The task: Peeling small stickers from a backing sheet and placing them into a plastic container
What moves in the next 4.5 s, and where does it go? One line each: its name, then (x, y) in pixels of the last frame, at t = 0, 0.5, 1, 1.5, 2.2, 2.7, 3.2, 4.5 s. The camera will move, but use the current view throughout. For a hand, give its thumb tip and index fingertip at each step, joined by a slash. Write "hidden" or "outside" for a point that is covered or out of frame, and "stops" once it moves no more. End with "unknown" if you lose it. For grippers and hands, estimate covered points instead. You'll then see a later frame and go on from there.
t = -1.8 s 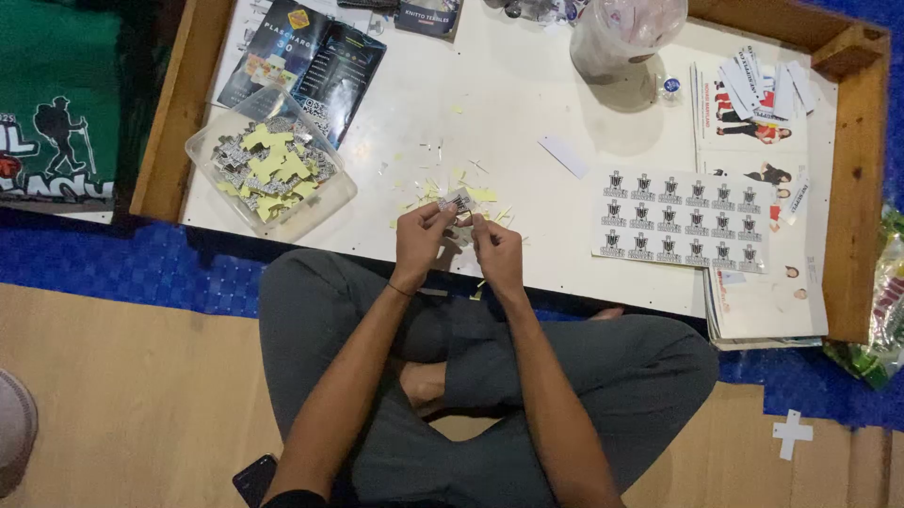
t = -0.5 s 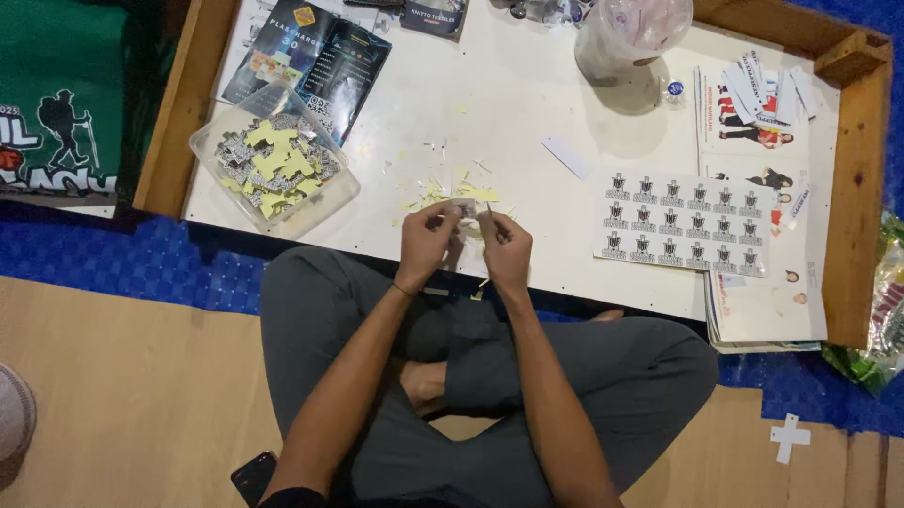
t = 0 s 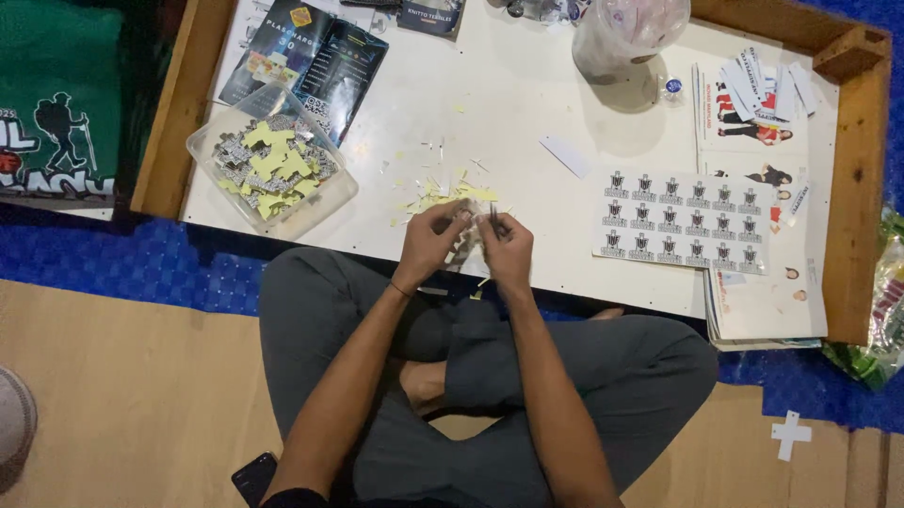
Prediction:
small black-and-white printed sticker: (465, 214) (459, 197) (460, 197) (460, 198) (470, 205) stops
small black thread snips: (494, 220) (477, 216) (470, 221) (470, 222) (499, 220) stops
right hand: (481, 215)/(480, 223) (487, 208)/(465, 227) (478, 217)/(463, 230) (477, 217)/(463, 233) (485, 214)/(482, 216) stops

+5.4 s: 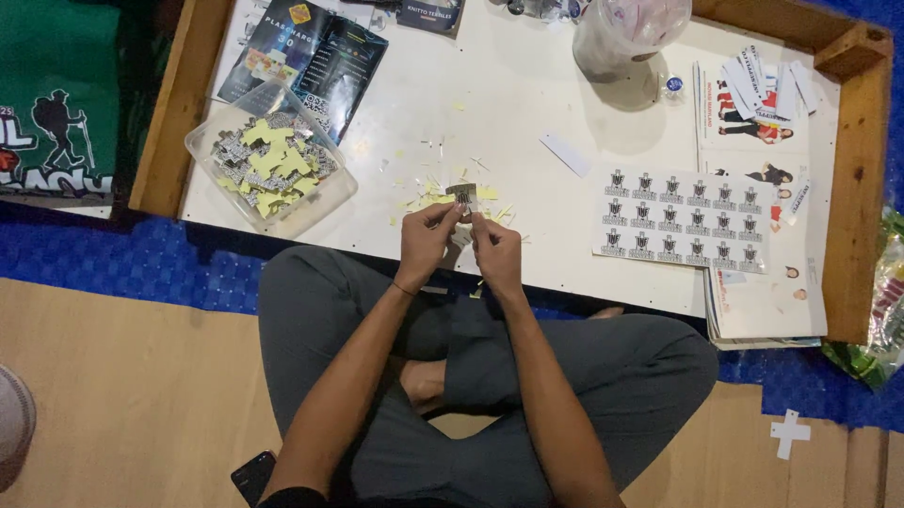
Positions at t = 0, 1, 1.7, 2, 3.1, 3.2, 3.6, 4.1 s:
small black-and-white printed sticker: (462, 196) (476, 208) (477, 200) (467, 190) (476, 201) (475, 199) (480, 200) (463, 203)
small black thread snips: (473, 216) (500, 215) (501, 216) (482, 207) (473, 218) (472, 217) (499, 223) (494, 220)
right hand: (476, 209)/(468, 245) (490, 207)/(480, 216) (490, 208)/(481, 218) (492, 203)/(468, 221) (478, 210)/(467, 234) (474, 212)/(465, 230) (480, 210)/(479, 211) (478, 213)/(473, 216)

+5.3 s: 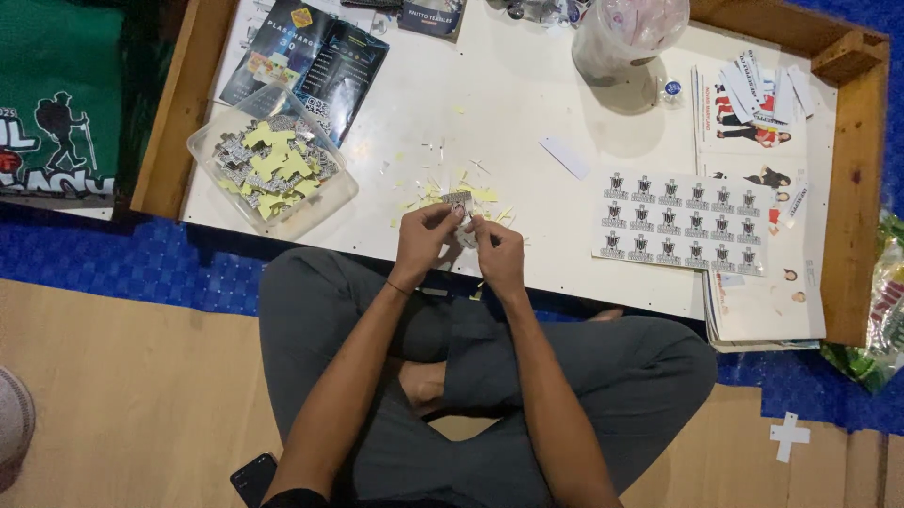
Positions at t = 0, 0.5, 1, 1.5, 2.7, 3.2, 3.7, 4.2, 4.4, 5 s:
small black thread snips: (470, 223) (472, 222) (473, 224) (470, 221) (472, 225) (473, 218) (493, 222) (473, 221) stops
left hand: (458, 208)/(456, 209) (455, 209)/(451, 197) (461, 211)/(462, 194) (462, 215)/(455, 193) (464, 218)/(458, 201) (457, 213)/(457, 216) (467, 210)/(466, 220) (464, 210)/(464, 226) stops
right hand: (476, 219)/(465, 234) (481, 216)/(466, 233) (480, 214)/(476, 252) (476, 216)/(476, 247) (475, 214)/(474, 249) (480, 211)/(466, 222) (480, 214)/(473, 214) (478, 217)/(464, 230) stops

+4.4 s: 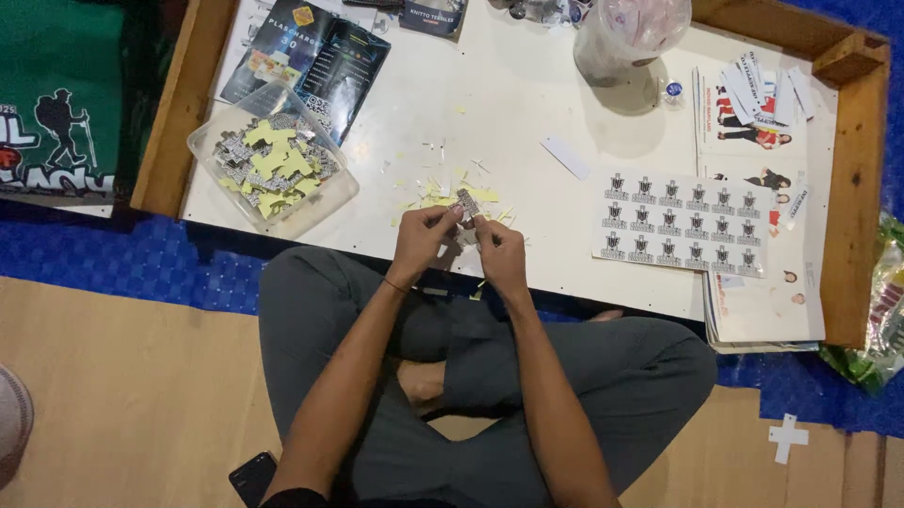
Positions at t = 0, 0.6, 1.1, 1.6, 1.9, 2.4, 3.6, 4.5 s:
small black-and-white printed sticker: (466, 203) (467, 203) (466, 204) (470, 224) (471, 230) (471, 221) (472, 225) (482, 219)
small black thread snips: (473, 222) (474, 220) (496, 223) (493, 223) (497, 223) (475, 215) (477, 212) (508, 220)
left hand: (464, 210)/(462, 229) (462, 211)/(461, 230) (462, 209)/(462, 220) (469, 218)/(469, 209) (470, 225)/(471, 215) (467, 211)/(462, 208) (470, 215)/(468, 210) (477, 218)/(473, 213)
right hand: (477, 219)/(465, 232) (478, 217)/(466, 232) (478, 215)/(478, 216) (475, 219)/(476, 220) (474, 219)/(479, 220) (485, 219)/(466, 222) (488, 213)/(470, 219) (495, 213)/(494, 217)

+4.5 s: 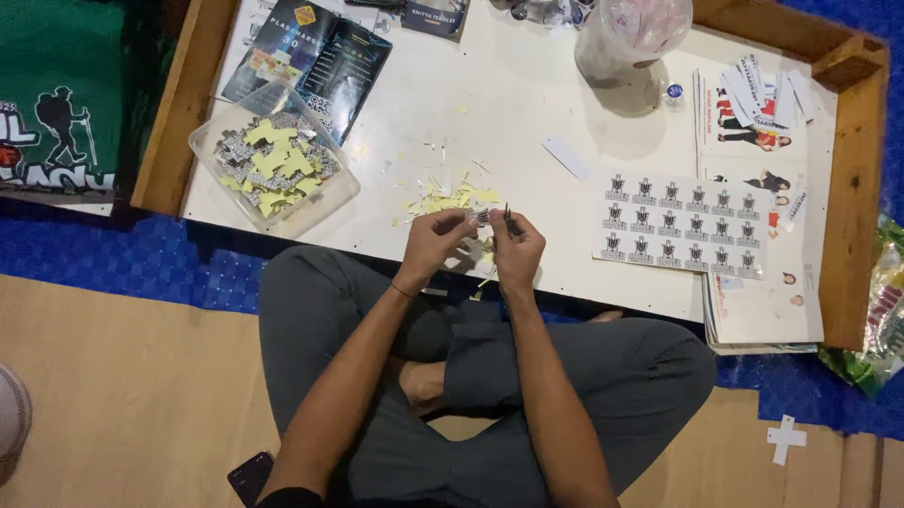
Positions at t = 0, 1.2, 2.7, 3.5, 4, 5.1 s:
small black-and-white printed sticker: (483, 219) (473, 218) (473, 217) (468, 218) (468, 220) (461, 226)
small black thread snips: (508, 220) (479, 217) (479, 216) (479, 219) (478, 223) (482, 213)
right hand: (495, 213)/(495, 217) (492, 207)/(477, 235) (490, 208)/(473, 236) (489, 214)/(474, 228) (490, 217)/(476, 220) (492, 216)/(470, 217)

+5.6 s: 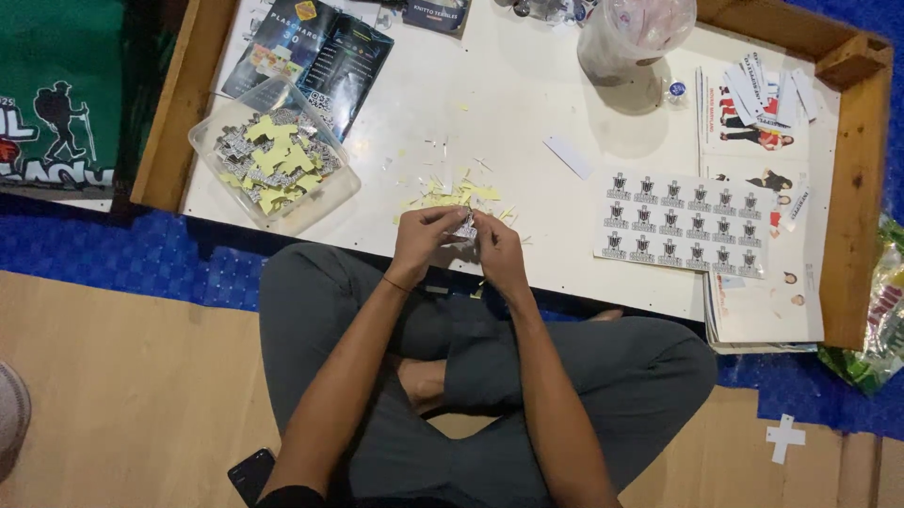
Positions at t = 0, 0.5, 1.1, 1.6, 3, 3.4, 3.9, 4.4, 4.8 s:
small black-and-white printed sticker: (465, 226) (468, 225) (467, 224) (461, 212) (457, 207) (472, 228) (481, 212) (467, 197) (465, 193)
small black thread snips: (473, 216) (473, 216) (494, 221) (492, 220) (474, 220) (500, 225) (510, 218) (477, 214) (470, 219)
left hand: (465, 211)/(461, 205) (470, 214)/(464, 209) (477, 219)/(464, 200) (476, 216)/(469, 221) (468, 211)/(462, 230) (478, 231)/(475, 239) (476, 225)/(476, 227) (463, 210)/(464, 210) (459, 206)/(460, 209)
right hand: (481, 216)/(465, 219) (478, 218)/(466, 216) (482, 217)/(479, 217) (479, 213)/(474, 215) (481, 213)/(472, 238) (481, 216)/(480, 214) (494, 212)/(492, 212) (496, 219)/(474, 218) (476, 221)/(462, 238)

